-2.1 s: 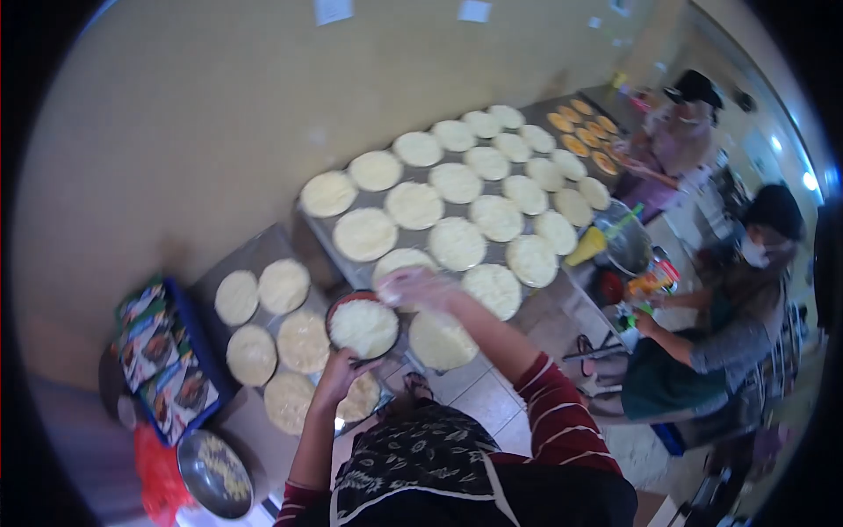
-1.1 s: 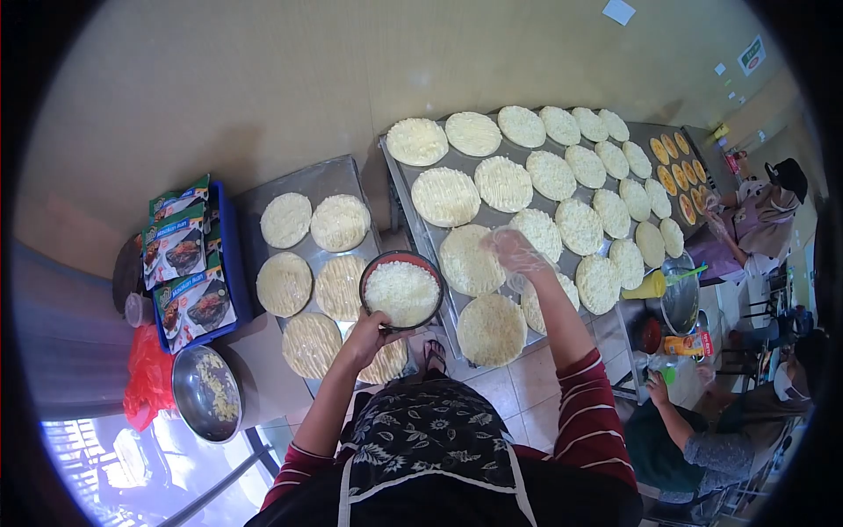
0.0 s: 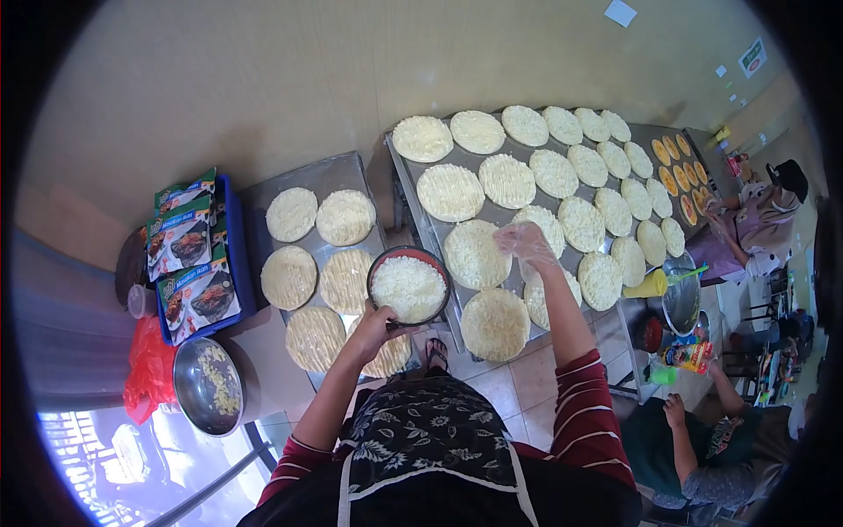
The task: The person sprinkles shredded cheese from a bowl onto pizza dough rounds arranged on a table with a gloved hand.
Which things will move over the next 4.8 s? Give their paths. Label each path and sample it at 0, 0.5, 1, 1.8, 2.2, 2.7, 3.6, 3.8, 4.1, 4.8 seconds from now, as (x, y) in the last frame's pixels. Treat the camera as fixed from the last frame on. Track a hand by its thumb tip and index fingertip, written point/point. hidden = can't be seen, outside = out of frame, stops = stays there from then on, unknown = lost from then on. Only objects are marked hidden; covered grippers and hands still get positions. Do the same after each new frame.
red and black bowl of shredded cheese: (408, 286) (406, 283) (403, 268) (456, 194) (425, 199) (417, 208) (455, 205) (465, 200) (475, 198) (486, 199)
left hand: (395, 313)/(387, 293) (392, 307)/(384, 289) (388, 291)/(382, 276) (443, 216)/(440, 206) (417, 225)/(412, 211) (407, 233)/(407, 224) (444, 225)/(432, 221) (455, 217)/(443, 214) (465, 217)/(453, 210) (476, 217)/(466, 210)
right hand: (500, 240)/(497, 239) (450, 242)/(448, 235) (399, 286)/(386, 272) (526, 156)/(523, 155) (503, 154)/(501, 153) (491, 170)/(491, 167) (525, 186)/(525, 185) (530, 180)/(531, 176) (529, 169)/(530, 167) (489, 198)/(482, 190)

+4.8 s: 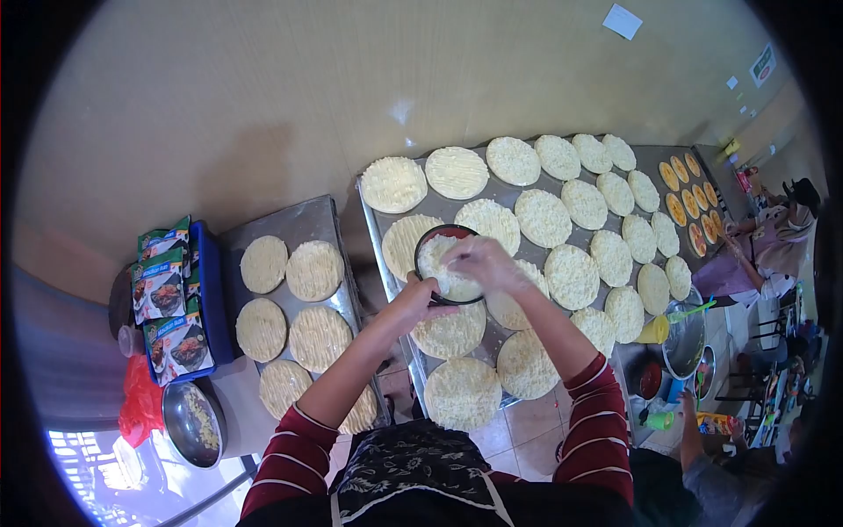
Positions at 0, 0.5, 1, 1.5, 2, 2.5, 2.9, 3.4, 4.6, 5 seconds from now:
red and black bowl of shredded cheese: (453, 263) (433, 253) (405, 251) (394, 251) (392, 252) (424, 259) (426, 255) (397, 256) (366, 290) (366, 279)
left hand: (438, 287)/(432, 274) (419, 275)/(420, 263) (389, 277)/(393, 268) (378, 280)/(380, 269) (378, 278)/(390, 268) (407, 288)/(406, 269) (410, 281)/(420, 269) (384, 285)/(394, 276) (354, 317)/(349, 298) (351, 311)/(347, 288)
right hand: (452, 266)/(445, 257) (498, 229)/(493, 222) (510, 222)/(509, 221) (487, 209)/(487, 206) (489, 225)/(488, 223) (417, 276)/(416, 268) (481, 217)/(473, 211) (514, 216)/(513, 213) (379, 306)/(364, 294) (366, 298)/(352, 290)

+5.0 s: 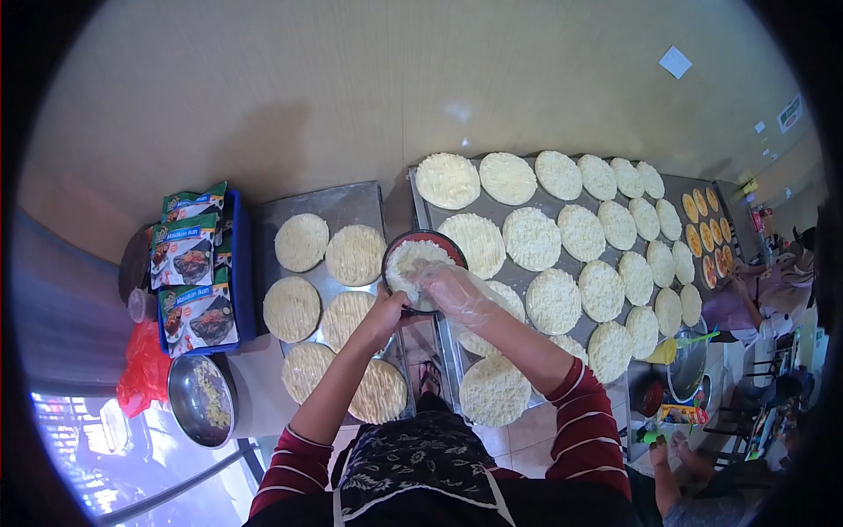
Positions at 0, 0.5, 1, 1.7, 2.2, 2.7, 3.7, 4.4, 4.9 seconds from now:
red and black bowl of shredded cheese: (424, 270) (408, 270) (404, 274) (408, 280) (410, 283) (410, 284) (411, 284) (406, 278) (400, 278)
left hand: (408, 299)/(400, 276) (394, 295)/(387, 273) (392, 296)/(382, 283) (396, 300)/(384, 287) (398, 304)/(383, 286) (398, 305)/(387, 290) (398, 310)/(389, 289) (393, 302)/(389, 287) (386, 303)/(383, 291)
right hand: (425, 289)/(412, 279) (484, 227)/(481, 221) (467, 215)/(467, 213) (445, 235)/(444, 234) (461, 261)/(459, 259) (489, 259)/(488, 257) (419, 288)/(415, 282) (472, 242)/(467, 236) (484, 227)/(482, 222)

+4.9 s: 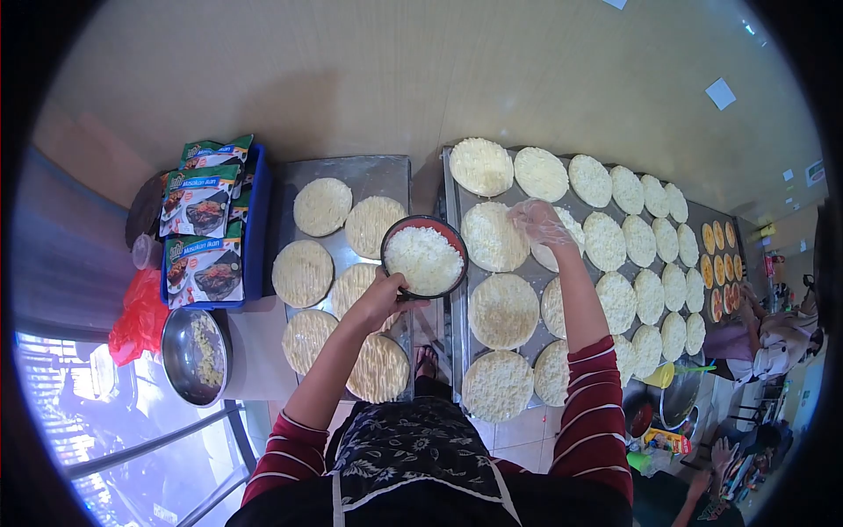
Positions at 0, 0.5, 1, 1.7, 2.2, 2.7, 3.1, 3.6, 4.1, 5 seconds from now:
red and black bowl of shredded cheese: (424, 257) (423, 256) (420, 258) (415, 262) (411, 275) (431, 252) (497, 193) (460, 190) (429, 198) (420, 206)
left hand: (406, 281)/(404, 267) (404, 280)/(402, 266) (400, 283)/(398, 269) (397, 285)/(393, 268) (389, 296)/(387, 269) (404, 275)/(404, 250) (478, 212)/(479, 200) (448, 210)/(455, 205) (413, 224)/(423, 217) (405, 234)/(405, 218)
right hand: (514, 219)/(513, 213) (527, 220)/(524, 215) (511, 212)/(506, 205) (495, 222)/(493, 215) (420, 306)/(403, 278) (437, 274)/(430, 266) (529, 175)/(523, 168) (555, 150)/(556, 152) (530, 145)/(535, 150) (527, 168)/(529, 165)

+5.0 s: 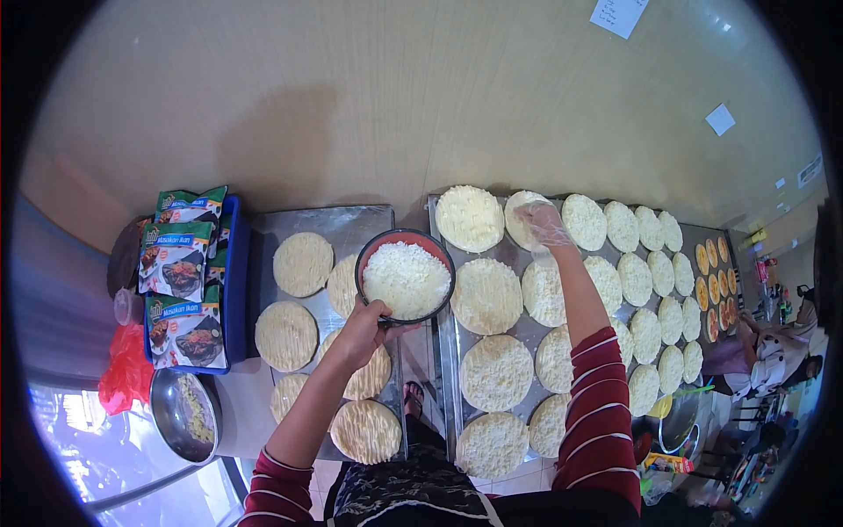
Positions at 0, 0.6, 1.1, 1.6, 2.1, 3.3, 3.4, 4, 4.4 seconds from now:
red and black bowl of shredded cheese: (404, 275) (424, 270) (439, 264) (446, 261) (452, 258) (480, 246) (478, 246) (444, 244) (434, 242)
left hand: (388, 310)/(388, 287) (406, 303)/(405, 276) (420, 292)/(420, 269) unknown
right hand: (519, 217)/(520, 213) (543, 234)/(543, 231) (559, 226)/(559, 222) (561, 212)/(559, 210) (560, 208)/(560, 207) (541, 203)/(535, 198) (549, 201)/(545, 197) (531, 200)/(532, 202) (549, 206)/(550, 210)

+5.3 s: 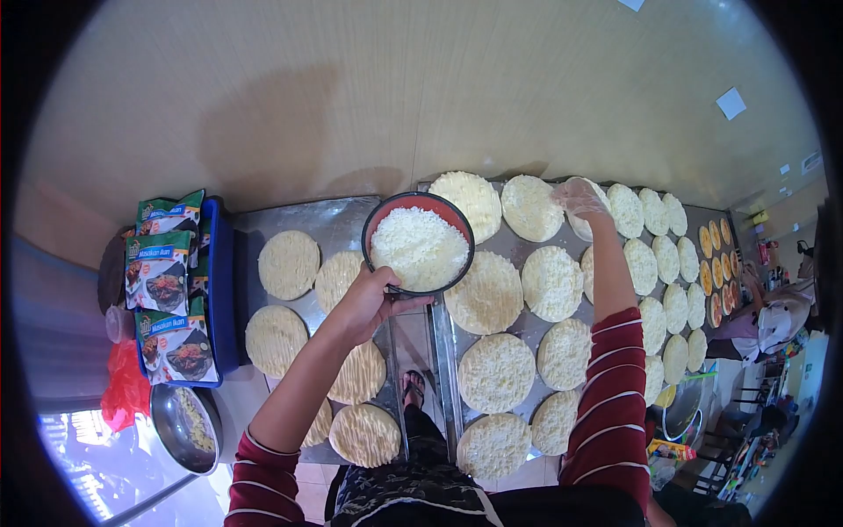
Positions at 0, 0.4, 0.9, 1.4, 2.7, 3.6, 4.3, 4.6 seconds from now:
red and black bowl of shredded cheese: (418, 242) (416, 245) (411, 251) (406, 252) (353, 344) (386, 242) (395, 240) (395, 241)
left hand: (401, 276)/(411, 258) (398, 281)/(410, 255) (392, 287)/(398, 262) (388, 288)/(393, 263) (334, 380)/(341, 344) (372, 264)/(373, 261) (385, 259)/(370, 254) (386, 260)/(372, 253)
right hand: (557, 198)/(562, 197) (552, 208)/(554, 207) (540, 209)/(540, 209) (528, 202)/(526, 196) (356, 376)/(352, 368) (481, 178)/(481, 176) (441, 180)/(444, 177) (438, 195)/(437, 191)

